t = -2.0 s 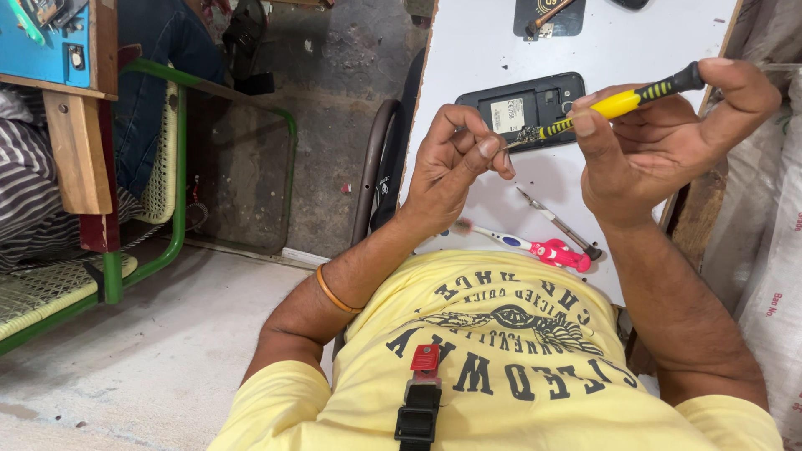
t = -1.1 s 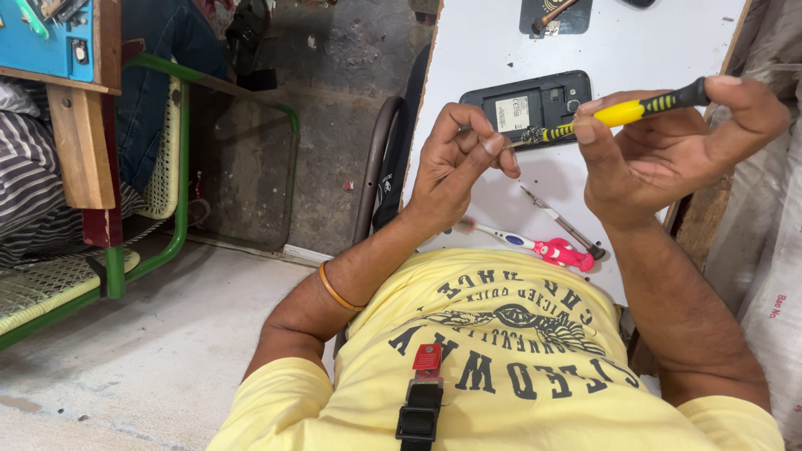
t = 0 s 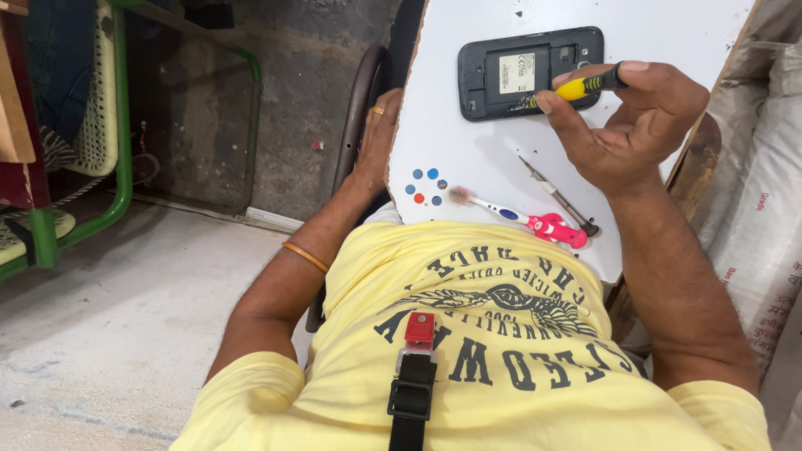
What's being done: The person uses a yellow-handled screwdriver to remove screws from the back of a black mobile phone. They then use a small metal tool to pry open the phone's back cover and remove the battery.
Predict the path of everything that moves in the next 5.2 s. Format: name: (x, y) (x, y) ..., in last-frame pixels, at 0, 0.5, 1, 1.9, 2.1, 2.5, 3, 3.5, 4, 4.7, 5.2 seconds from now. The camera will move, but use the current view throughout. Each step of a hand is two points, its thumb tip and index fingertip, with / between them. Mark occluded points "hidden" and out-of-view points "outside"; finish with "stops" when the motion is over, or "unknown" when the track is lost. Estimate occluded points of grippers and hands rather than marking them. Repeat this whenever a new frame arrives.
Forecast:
yellow and black screwdriver: (570, 90) (565, 92) (562, 91) (552, 83) (546, 88) (540, 86) (551, 89) (547, 104) (554, 103) (553, 97) (559, 90)
left hand: (426, 137)/(406, 88) (428, 128)/(410, 84) (426, 127)/(405, 81) (429, 132)/(404, 79) (429, 133)/(406, 80) (429, 131)/(407, 80) (429, 130)/(409, 80) (398, 98)/(384, 57) (485, 145)/(483, 58) (486, 138)/(488, 52) (486, 137)/(486, 52)
right hand: (548, 100)/(629, 77) (546, 101)/(621, 76) (540, 102)/(616, 78) (531, 94)/(596, 63) (536, 103)/(587, 75) (531, 105)/(577, 73) (518, 101)/(571, 61) (523, 117)/(576, 91) (535, 113)/(592, 83) (529, 111)/(583, 79) (530, 100)/(595, 71)

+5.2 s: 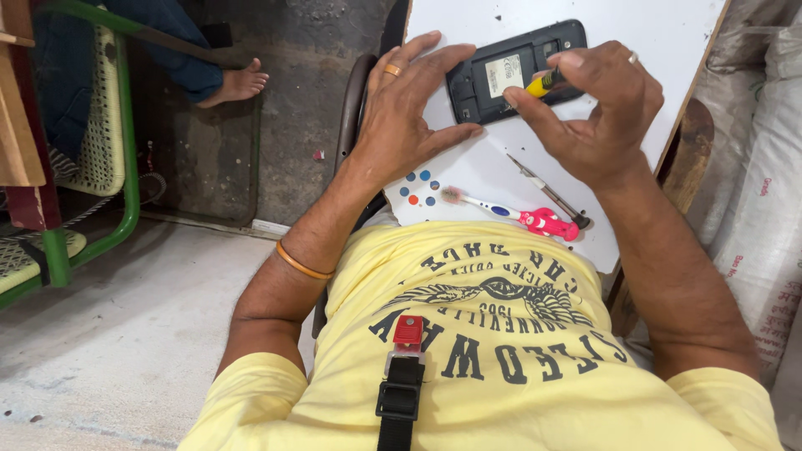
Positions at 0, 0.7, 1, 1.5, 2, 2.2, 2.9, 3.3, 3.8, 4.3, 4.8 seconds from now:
yellow and black screwdriver: (538, 88) (534, 87) (561, 71) (587, 55) (587, 63) (591, 64) (594, 65) (593, 65) (601, 51) (655, 20) (599, 67)
left hand: (476, 138)/(469, 56) (478, 138)/(470, 58) (477, 137)/(469, 58) (507, 171)/(492, 137) (505, 151)/(491, 143) (504, 149)/(488, 142) (506, 141)/(505, 131) (505, 141)/(503, 132) (484, 127)/(482, 122) (455, 118)/(448, 109) (464, 118)/(453, 107)
right hand: (513, 99)/(568, 67) (517, 99)/(562, 74) (540, 82)/(611, 38) (587, 62)/outside (592, 72)/outside (595, 73)/outside (597, 72)/(645, 3) (593, 75)/(644, 7) (613, 58)/outside (670, 32)/outside (593, 81)/(686, 7)

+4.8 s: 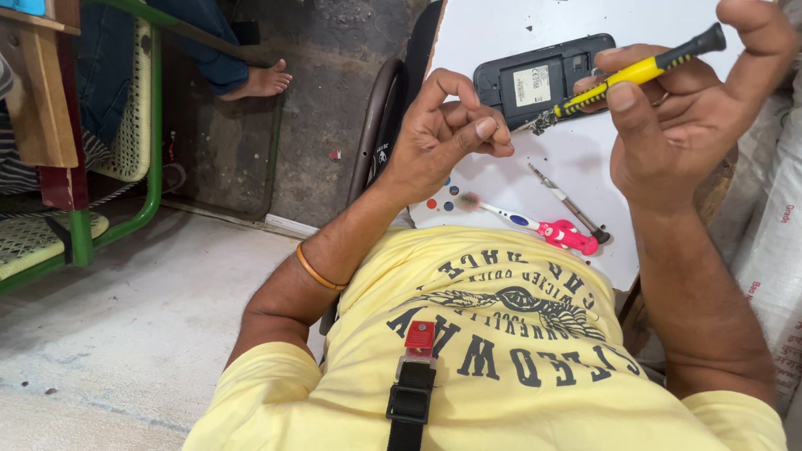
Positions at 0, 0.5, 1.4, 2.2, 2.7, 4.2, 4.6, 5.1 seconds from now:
yellow and black screwdriver: (623, 80) (624, 94) (621, 100) (639, 51) (580, 11) (556, 31) (555, 36) (589, 4)
black phone with open back: (545, 83) (545, 83) (545, 83) (545, 83) (542, 88) (535, 105) (538, 110) (542, 103)
left hand: (484, 124)/(474, 112) (492, 135)/(484, 127) (492, 135)/(483, 129) (476, 108)/(481, 101) (511, 141)/(497, 57) (504, 155)/(494, 69) (505, 163)/(492, 76) (504, 154)/(487, 73)
right hand: (616, 94)/(715, 25) (608, 110)/(714, 55) (603, 119)/(705, 69) (610, 71)/(739, 4) (582, 17)/outside (543, 56)/outside (542, 60)/outside (568, 32)/outside

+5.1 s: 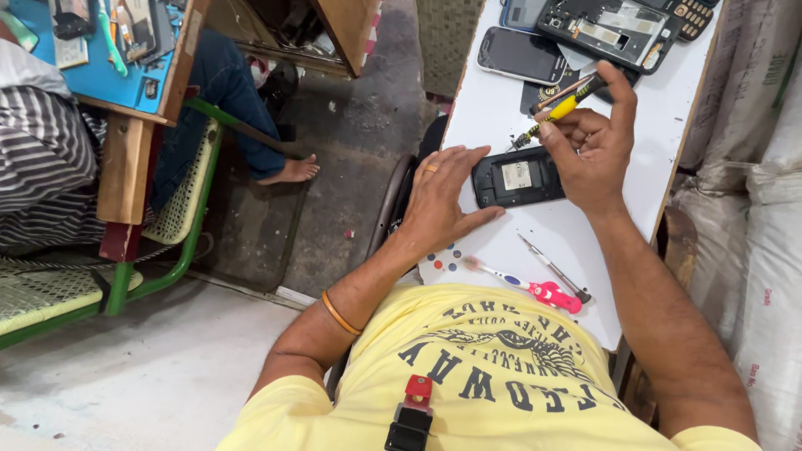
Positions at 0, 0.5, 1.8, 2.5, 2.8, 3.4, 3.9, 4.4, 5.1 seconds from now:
yellow and black screwdriver: (559, 110) (546, 132) (560, 130) (565, 127) (562, 127) (569, 124) (582, 111) (550, 125) (543, 129)
left hand: (498, 215)/(484, 152) (499, 181)/(489, 177) (494, 169)/(496, 184) (496, 170)/(498, 183) (496, 168)/(501, 180) (489, 162)/(502, 174) (501, 192)/(488, 149) (501, 222)/(493, 138) (502, 219)/(491, 138)
right hand: (546, 127)/(601, 75) (535, 154)/(581, 92) (547, 148)/(608, 82) (551, 146)/(611, 82) (548, 145)/(609, 84) (554, 139)/(622, 79) (563, 121)/(632, 75) (534, 132)/(579, 89) (530, 138)/(568, 95)

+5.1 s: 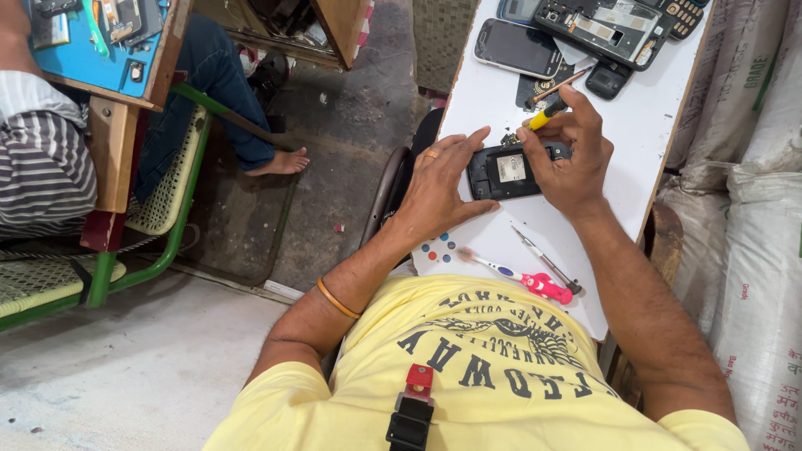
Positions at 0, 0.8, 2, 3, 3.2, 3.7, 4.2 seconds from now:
yellow and black screwdriver: (538, 121) (530, 123) (517, 136) (514, 144) (513, 140) (515, 144) (515, 149)
left hand: (495, 212)/(485, 130) (495, 212)/(486, 130) (494, 215)/(486, 138) (495, 220)/(485, 145) stops
right hand: (524, 130)/(564, 88) (518, 134)/(551, 90) (499, 147)/(532, 107) (497, 156)/(525, 121) (498, 157)/(527, 119) (502, 159)/(531, 125) (499, 159)/(528, 130)

